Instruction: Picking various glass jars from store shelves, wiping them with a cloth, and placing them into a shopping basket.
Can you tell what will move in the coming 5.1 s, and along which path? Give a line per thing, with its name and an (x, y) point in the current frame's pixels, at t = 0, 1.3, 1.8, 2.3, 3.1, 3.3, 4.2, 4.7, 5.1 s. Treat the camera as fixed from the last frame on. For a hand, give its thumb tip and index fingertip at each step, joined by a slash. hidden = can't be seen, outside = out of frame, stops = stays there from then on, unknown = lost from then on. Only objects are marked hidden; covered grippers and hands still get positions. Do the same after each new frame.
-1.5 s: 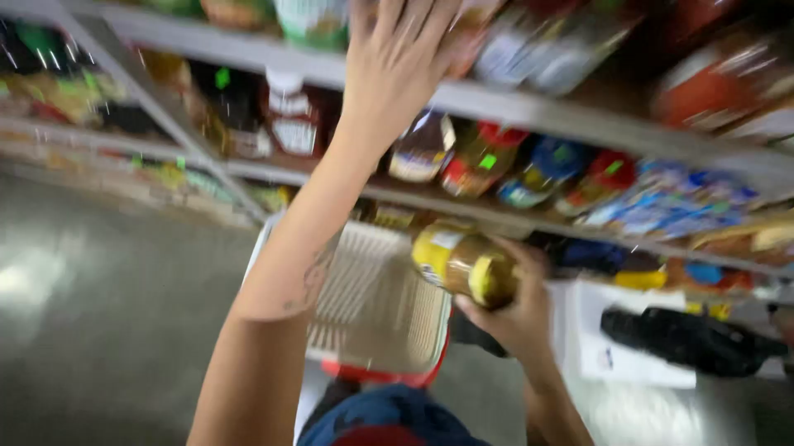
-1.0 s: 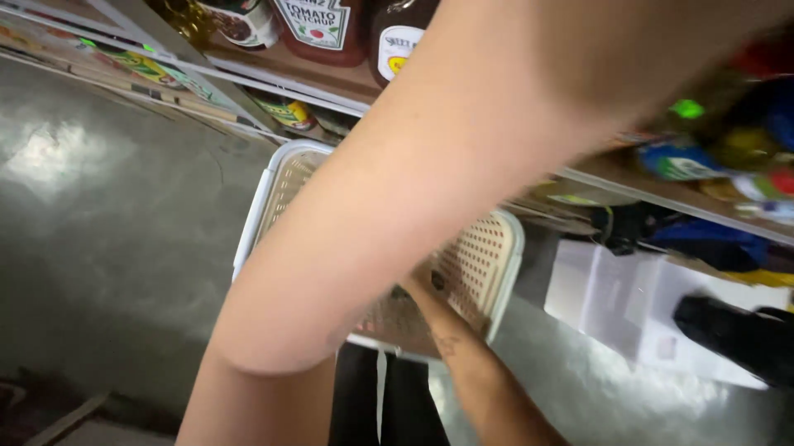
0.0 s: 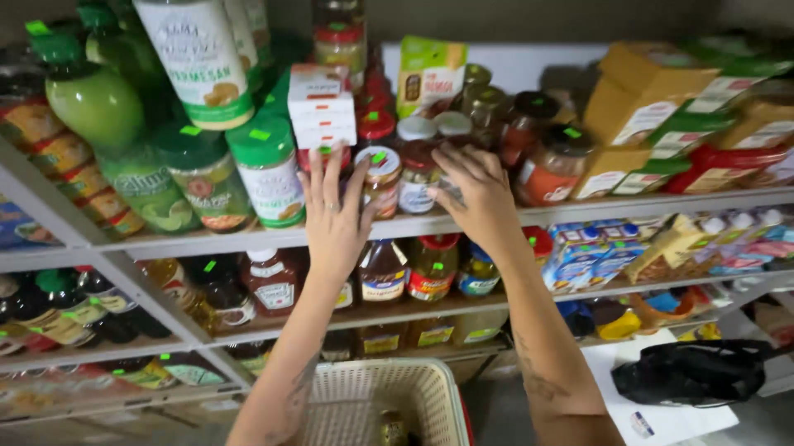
small glass jar with gold lid: (486, 114) hidden (372, 423) outside outside stops
left hand: (381, 199)/(370, 160) (510, 263)/(500, 186) (369, 422)/(370, 413) outside (378, 245)/(379, 231) (382, 170)/(373, 132) (398, 183)/(400, 126) (429, 184)/(403, 123) (405, 63)/(407, 49)
right hand: (428, 192)/(433, 149) (576, 245)/(543, 203) outside/(372, 414) outside (423, 251)/(431, 234) (423, 173)/(450, 112) (414, 96)/(413, 105) (408, 121)/(407, 113) (436, 66)/(437, 41)

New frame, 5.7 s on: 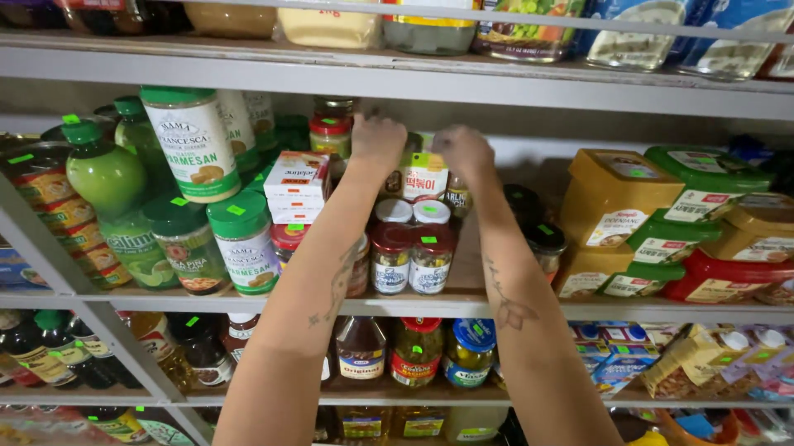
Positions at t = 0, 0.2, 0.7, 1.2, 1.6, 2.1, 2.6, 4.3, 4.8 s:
garlic jar with gold lid: (458, 192) (458, 192) (458, 192) (447, 186) (460, 138) (436, 356) outside outside outside
dark grey cloth: outside outside outside outside outside outside outside outside (521, 401)
left hand: (386, 139)/(393, 141) (390, 129)/(396, 131) (397, 135)/(400, 139) (432, 144)/(433, 149) (444, 141)/(459, 101) (441, 389)/(423, 302) outside outside (499, 381)/(502, 370)
right hand: (443, 149)/(434, 148) (439, 135)/(432, 132) (426, 145)/(421, 148) (444, 167)/(455, 150) (469, 128)/(481, 119) (429, 361)/(441, 309) outside outside (535, 366)/(530, 356)

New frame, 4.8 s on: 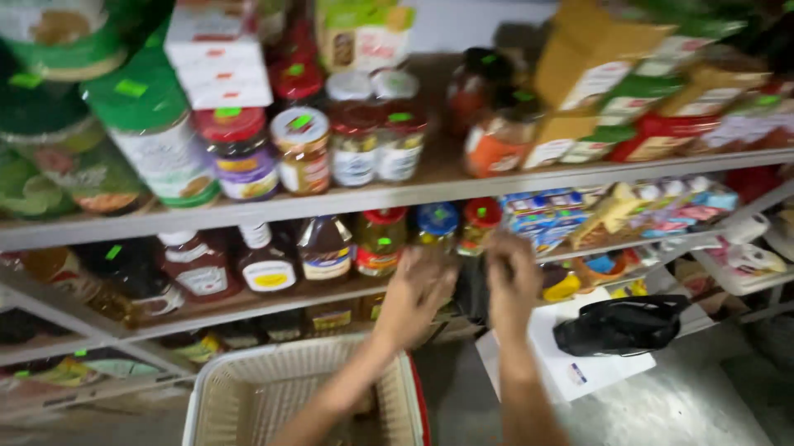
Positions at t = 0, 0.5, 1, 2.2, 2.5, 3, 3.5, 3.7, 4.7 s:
red sauce jar with black lid: (501, 134) (498, 120) (475, 125) (401, 371) (357, 415) stops
red sauce jar with black lid: (478, 87) (478, 87) (555, 47) (321, 317) (287, 398) (308, 429) (311, 424) (308, 430) hidden
dark grey cloth: (471, 287) (497, 184) (492, 176) (428, 413) outside (375, 445) (372, 445) (362, 426) (481, 159)
left hand: (455, 272)/(456, 261) (498, 88)/(473, 90) (472, 50)/(475, 56) (351, 336)/(301, 294) (309, 411)/(277, 397) (314, 427)/(286, 420) (311, 435)/(290, 421) (309, 419)/(293, 409) (454, 132)/(453, 133)
right hand: (486, 253)/(482, 244) (480, 135)/(524, 87) (465, 135)/(505, 94) (399, 386)/(408, 333) (346, 428)/(359, 392) (350, 432)/(366, 394) (352, 434)/(360, 401) (342, 406)/(354, 390) (459, 109)/(451, 105)

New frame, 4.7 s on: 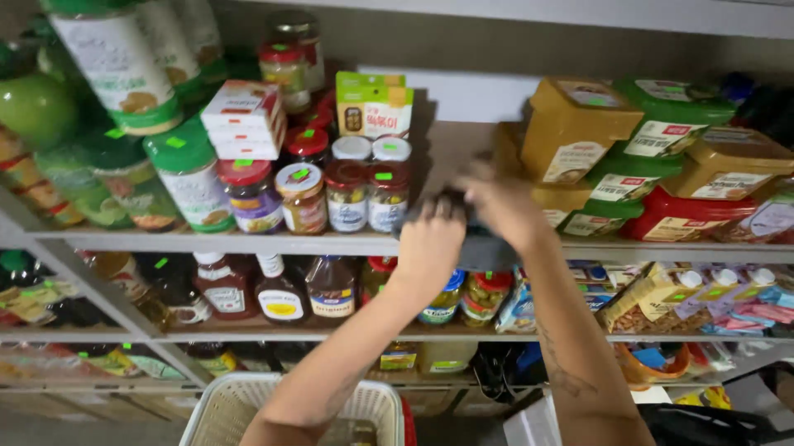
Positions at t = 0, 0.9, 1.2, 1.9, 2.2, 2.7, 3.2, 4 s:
dark grey cloth: (478, 245) (430, 188) (431, 173) (448, 175) (452, 174) (445, 180) (473, 214) (459, 208)
left hand: (455, 216)/(454, 216) (432, 218)/(423, 210) (432, 206)/(432, 213) (438, 200)/(433, 187) (434, 203)/(427, 176) (440, 212)/(433, 199) (444, 167)/(446, 174) (449, 210)/(453, 213)
right hand: (466, 193)/(460, 188) (423, 170)/(419, 159) (420, 185)/(426, 181) (438, 195)/(441, 191) (430, 185)/(437, 183) (441, 185)/(453, 189) (479, 166)/(477, 158) (465, 203)/(465, 212)

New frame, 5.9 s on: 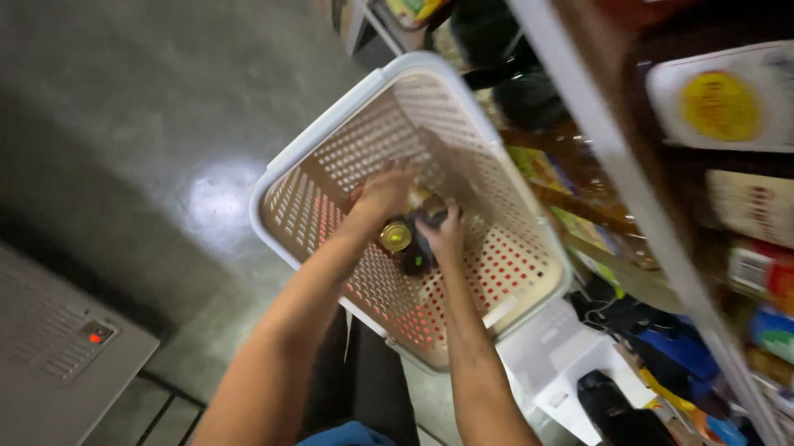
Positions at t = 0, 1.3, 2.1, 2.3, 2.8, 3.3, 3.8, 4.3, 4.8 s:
dark grey cloth: (429, 228) outside outside outside outside outside outside outside outside
left hand: (409, 205)/(412, 168) outside outside outside outside outside outside outside outside
right hand: (415, 222)/(444, 204) outside outside outside outside outside outside outside outside

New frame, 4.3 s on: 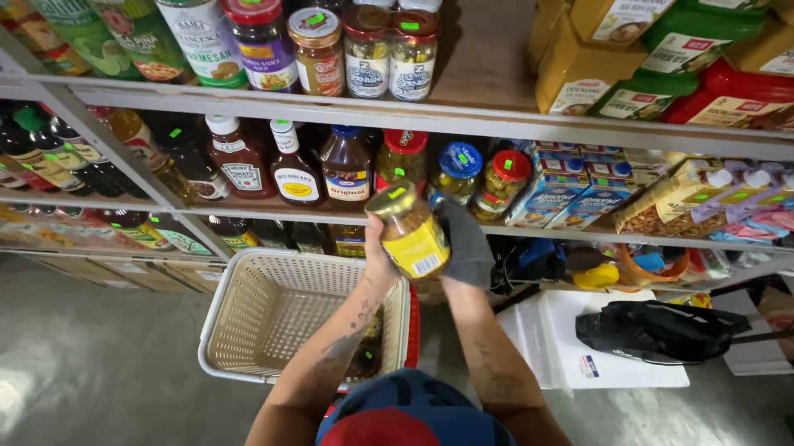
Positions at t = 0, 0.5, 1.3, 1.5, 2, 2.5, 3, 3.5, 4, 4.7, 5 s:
garlic jar with gold lid: (408, 230) (392, 210) (397, 208) (401, 218) (408, 211) (411, 210) (395, 232) (412, 202) (462, 164) (475, 30) (466, 16)
dark grey cloth: (465, 245) (399, 253) (417, 252) (414, 255) (418, 256) (415, 256) (423, 219) (426, 259) (478, 260) (491, 135) (479, 128)
left hand: (368, 212)/(405, 196) (403, 206)/(388, 189) (426, 216)/(390, 195) (414, 236)/(400, 207) (420, 225)/(400, 188) (420, 215)/(402, 188) (384, 212)/(396, 194) (441, 226)/(398, 189) (471, 204)/(442, 113) (495, 75)/(448, 41) (487, 72)/(455, 66)
right hand: (449, 198)/(428, 186) (389, 236)/(416, 195) (432, 225)/(443, 207) (424, 207)/(424, 186) (444, 196)/(432, 190) (421, 217)/(446, 188) (431, 223)/(419, 191) (458, 205)/(471, 197) (435, 224)/(472, 153) (464, 68)/(483, 35) (456, 58)/(480, 31)

